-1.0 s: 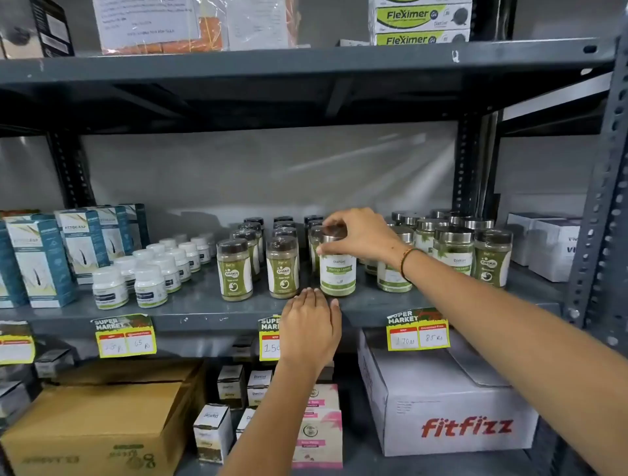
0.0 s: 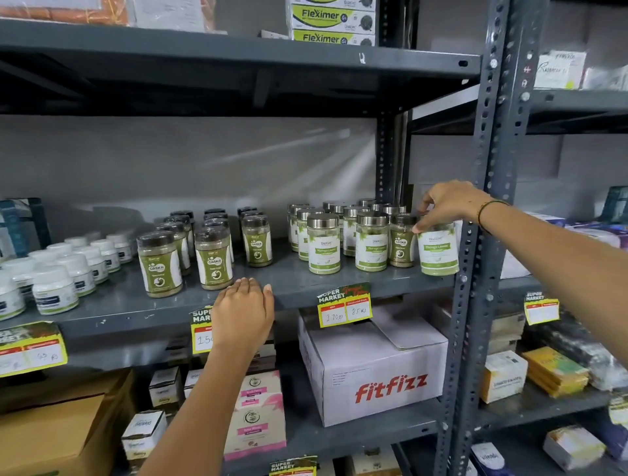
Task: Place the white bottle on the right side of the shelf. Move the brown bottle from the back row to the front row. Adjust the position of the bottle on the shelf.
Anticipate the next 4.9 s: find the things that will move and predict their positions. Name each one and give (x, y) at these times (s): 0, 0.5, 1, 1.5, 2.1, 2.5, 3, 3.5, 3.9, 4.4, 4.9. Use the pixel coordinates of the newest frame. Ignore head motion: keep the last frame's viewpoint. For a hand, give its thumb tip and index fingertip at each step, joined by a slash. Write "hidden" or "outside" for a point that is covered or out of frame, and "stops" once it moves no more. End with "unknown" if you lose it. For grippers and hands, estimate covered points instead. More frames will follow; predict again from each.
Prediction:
white-label jar with silver lid: (438, 245) (432, 244) (432, 241) (432, 241) (432, 241) (432, 241) (432, 241) (432, 241) (432, 241) (432, 245) (420, 243)
olive-brown jar with dark lid: (402, 240) (402, 240) (402, 240) (401, 241) (385, 181) (293, 197) (267, 250) stops
left hand: (265, 291)/(251, 297) (265, 292)/(250, 297) (267, 292)/(251, 297) (265, 293)/(250, 296) (267, 291)/(250, 294) (268, 289)/(250, 290) (267, 287)/(247, 283) (266, 288)/(246, 283) (266, 289)/(245, 286) (267, 289)/(247, 284) (267, 290)/(248, 290)
right hand: (408, 231)/(422, 216) (416, 232)/(426, 218) (408, 222)/(420, 196) (390, 236)/(390, 212) (373, 187)/(375, 157) (287, 201)/(287, 167) (254, 248)/(254, 222) (248, 240)/(254, 209) (297, 208)/(300, 192) (413, 218)/(422, 211) (402, 225)/(411, 214)

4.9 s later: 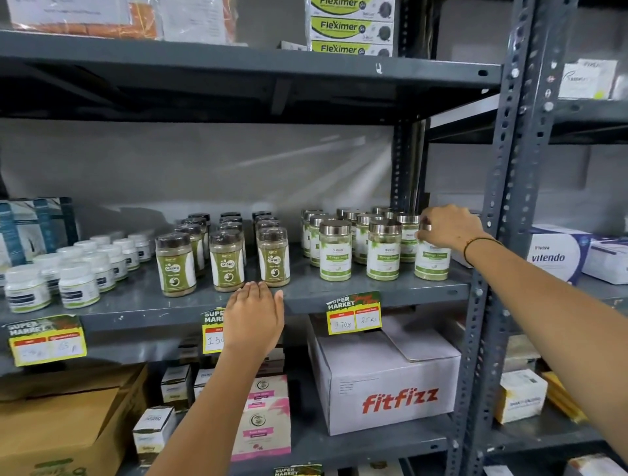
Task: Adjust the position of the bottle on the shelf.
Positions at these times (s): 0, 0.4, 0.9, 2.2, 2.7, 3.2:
right hand: (416, 235)/(425, 224) (408, 237)/(413, 220) (380, 221)/(390, 208) (271, 246)/(273, 212) (264, 261)/(272, 224) (266, 256)/(278, 215)

